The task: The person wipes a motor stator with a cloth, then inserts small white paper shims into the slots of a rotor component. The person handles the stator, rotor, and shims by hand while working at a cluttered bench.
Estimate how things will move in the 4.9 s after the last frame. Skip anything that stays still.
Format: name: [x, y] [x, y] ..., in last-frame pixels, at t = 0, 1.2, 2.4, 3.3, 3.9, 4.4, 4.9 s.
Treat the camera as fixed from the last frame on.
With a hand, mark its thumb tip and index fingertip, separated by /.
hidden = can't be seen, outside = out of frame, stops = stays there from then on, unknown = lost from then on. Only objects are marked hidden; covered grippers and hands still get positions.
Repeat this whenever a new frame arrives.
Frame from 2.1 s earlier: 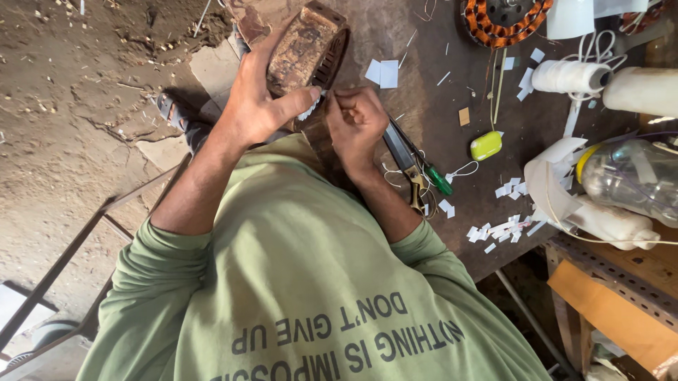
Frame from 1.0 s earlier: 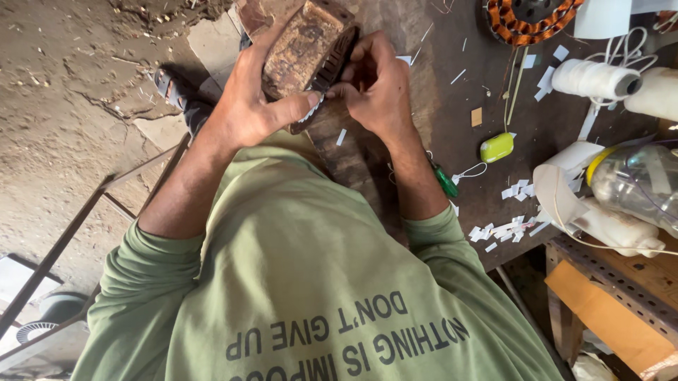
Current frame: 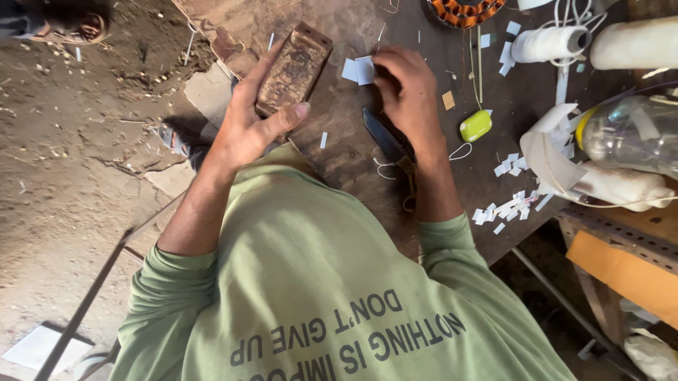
rusty motor stator: [293, 71] [277, 62] [277, 64] [278, 59] [278, 59] [307, 78] [321, 101]
white paper shim: [351, 70] [297, 92] [307, 82] [306, 87] hidden hidden hidden
left hand: [306, 114]/[282, 41] [277, 91]/[249, 40] [268, 81]/[243, 37] [284, 90]/[252, 36] [282, 92]/[245, 40] [320, 129]/[290, 42] [301, 130]/[266, 53]
right hand: [380, 78]/[376, 57] [310, 101]/[313, 102] [315, 79]/[322, 82] [314, 91]/[323, 71] [306, 77]/[322, 39] [311, 90]/[335, 20] [341, 97]/[360, 60]

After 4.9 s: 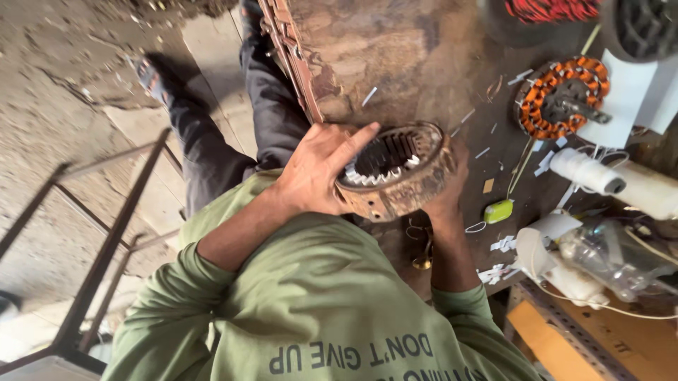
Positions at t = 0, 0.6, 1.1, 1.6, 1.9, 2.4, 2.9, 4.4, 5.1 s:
rusty motor stator: [394, 171] [407, 189] [399, 180] [394, 172] [392, 165] [394, 161] [394, 169] [394, 162] [379, 141]
left hand: [373, 203]/[372, 123] [370, 203]/[389, 123] [363, 214]/[392, 128] [365, 210]/[390, 113] [374, 219]/[388, 99] [350, 197]/[403, 96] [374, 123]/[389, 105] [374, 174]/[385, 99] [388, 161]/[368, 107]
right hand: [404, 162]/[436, 137] [437, 174]/[438, 161] [398, 166]/[416, 151] [395, 155]/[421, 132] [390, 162]/[440, 123] [400, 154]/[432, 116] [400, 155]/[430, 120] [400, 146]/[427, 119] [441, 170]/[451, 167]

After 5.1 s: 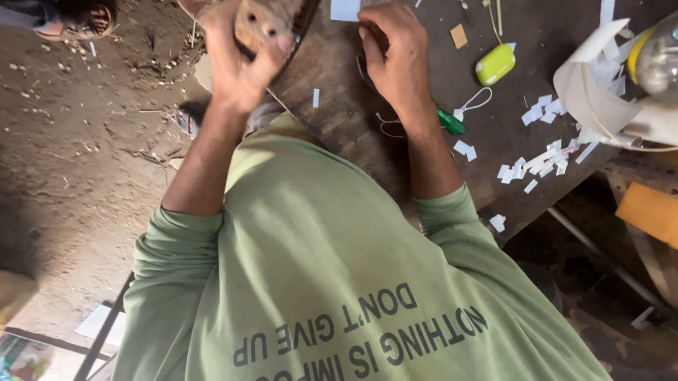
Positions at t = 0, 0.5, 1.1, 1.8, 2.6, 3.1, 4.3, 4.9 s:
rusty motor stator: [271, 23] [276, 10] [266, 14] [266, 15] [272, 1] outside outside outside
white paper shim: [344, 10] [344, 10] [344, 10] [344, 10] [344, 10] [357, 5] [344, 25] [353, 21]
left hand: [288, 39]/outside outside [273, 4]/outside [276, 13]/outside [270, 26]/outside [306, 23]/outside outside outside
right hand: [362, 27]/[362, 13] [305, 18]/[311, 11] [303, 14]/[313, 12] [298, 13]/[311, 13] [358, 15]/outside [359, 21]/outside [357, 24]/[356, 15] [352, 42]/[360, 23]

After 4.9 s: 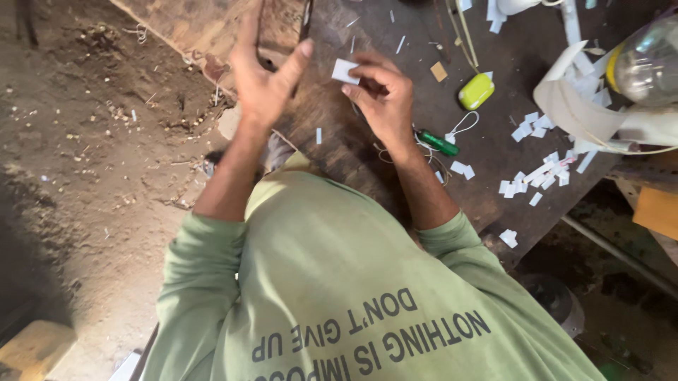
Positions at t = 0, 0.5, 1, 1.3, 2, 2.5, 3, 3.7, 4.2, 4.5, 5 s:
rusty motor stator: [284, 26] [278, 59] [283, 57] [283, 56] [282, 55] [280, 59] [283, 43] [293, 30] stops
white paper shim: [345, 72] [299, 56] [308, 60] [304, 55] [303, 58] [297, 58] hidden hidden hidden hidden hidden
left hand: [315, 45]/outside [281, 19]/[273, 25] [292, 26]/[285, 31] [302, 29]/[294, 33] [311, 33]/[306, 35] [314, 33]/[312, 33] [296, 24]/outside [314, 3]/outside [260, 87]/[233, 43] [214, 151]/[199, 134] [214, 166]/[208, 154]
right hand: [345, 89]/[351, 74] [304, 67]/[306, 59] [314, 62]/[319, 64] [308, 53]/[312, 57] [307, 69]/[308, 60] [302, 56]/[319, 23] [381, 70]/[395, 54] [427, 47]/[437, 22] outside outside outside

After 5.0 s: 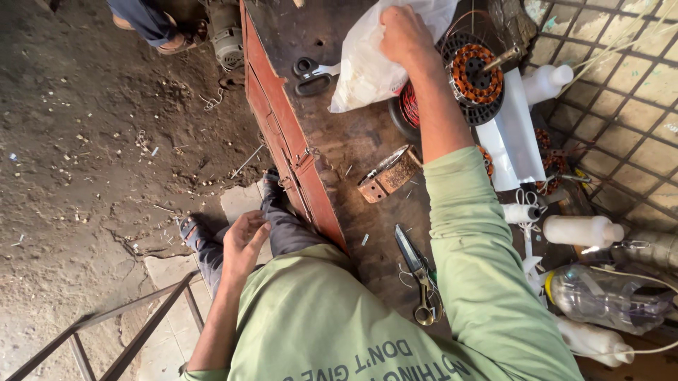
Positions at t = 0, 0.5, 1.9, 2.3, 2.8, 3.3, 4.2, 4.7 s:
bunch of white paper shims: hidden [395, 21] [425, 216] stops
white paper shim: hidden hidden [448, 218] [458, 220] [406, 248] [380, 238] [391, 200] [391, 209]
large brass-handled scissors: [418, 273] [418, 273] [418, 273] [418, 273] [418, 273] [414, 270] [386, 283] [384, 277]
left hand: [267, 226]/[263, 215] [268, 227]/[265, 216] [351, 239]/[352, 220] [386, 252]/[389, 233] [399, 249]/[404, 237] [383, 247]/[390, 231] [393, 199]/[402, 194] [398, 216]/[398, 209]
right hand: [392, 35]/[384, 28] [390, 29]/[387, 13] [449, 224]/[454, 216] [466, 223]/[464, 221] [413, 256]/[411, 252] [432, 299]/[434, 290] [443, 317]/[400, 320] [440, 309]/[397, 311]

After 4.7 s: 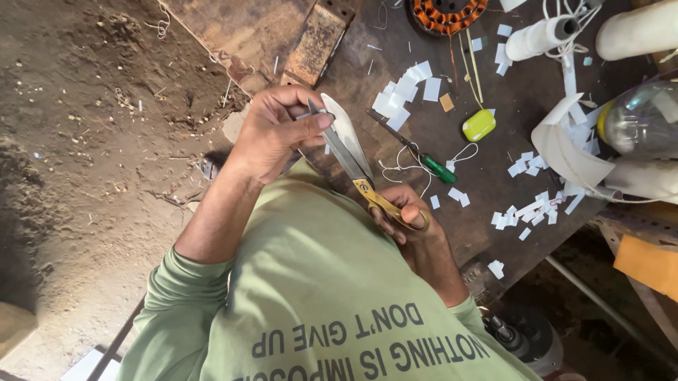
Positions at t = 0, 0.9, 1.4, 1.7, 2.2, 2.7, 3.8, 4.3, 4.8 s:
rusty motor stator: [318, 44] [318, 44] [318, 44] [318, 44] [294, 61] [275, 92] [268, 114] stops
white paper shim: [311, 113] [307, 118] [340, 188] [361, 142] [316, 110] [302, 118] [299, 139] [298, 142] hidden
large brass-handled scissors: [362, 184] [361, 183] [383, 162] [388, 166] [394, 172] [394, 172] [394, 172] [394, 172] hidden
left hand: [325, 119]/[323, 109] [325, 120]/[324, 114] [338, 188]/[339, 184] [362, 127]/[357, 80] [294, 104]/[271, 43] [281, 142]/[241, 84] [276, 177]/[249, 127] [282, 175]/[251, 118] [283, 175]/[254, 114]
right hand: [417, 213]/[378, 221] [382, 221]/[379, 220] [386, 202]/[383, 177] [362, 139]/[360, 126] [322, 120]/[325, 103] [308, 124]/[313, 124] [305, 149]/[305, 141] [302, 146]/[307, 118] [303, 137]/[311, 110]

